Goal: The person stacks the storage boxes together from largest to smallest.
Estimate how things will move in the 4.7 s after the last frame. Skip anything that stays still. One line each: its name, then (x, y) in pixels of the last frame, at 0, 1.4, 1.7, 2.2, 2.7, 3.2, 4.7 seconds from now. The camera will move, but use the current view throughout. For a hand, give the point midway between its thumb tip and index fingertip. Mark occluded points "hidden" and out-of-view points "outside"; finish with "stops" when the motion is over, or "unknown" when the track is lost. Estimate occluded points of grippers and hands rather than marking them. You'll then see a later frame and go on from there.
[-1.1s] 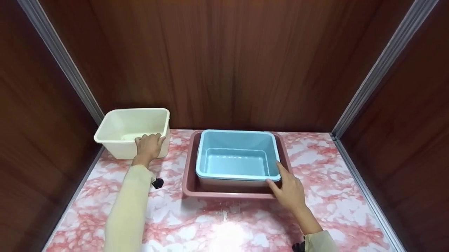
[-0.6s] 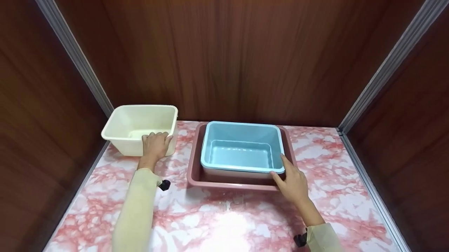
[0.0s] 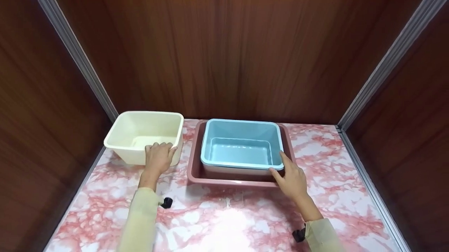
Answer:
cream plastic storage box: (145, 137) (155, 148) (154, 150) stops
left hand: (178, 148) (190, 162) (190, 164) (190, 163) (168, 149) (127, 136) (121, 145)
right hand: (278, 157) (278, 157) (278, 157) (280, 157) (247, 160) (208, 156) (189, 152)

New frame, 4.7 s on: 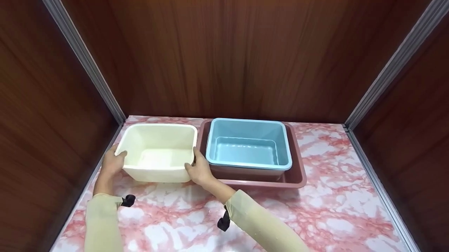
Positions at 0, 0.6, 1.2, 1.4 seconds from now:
cream plastic storage box: (158, 151) (149, 129) (190, 112) (210, 109)
left hand: (125, 145) (109, 120) (146, 102) (167, 99)
right hand: (194, 151) (196, 132) (244, 115) (266, 111)

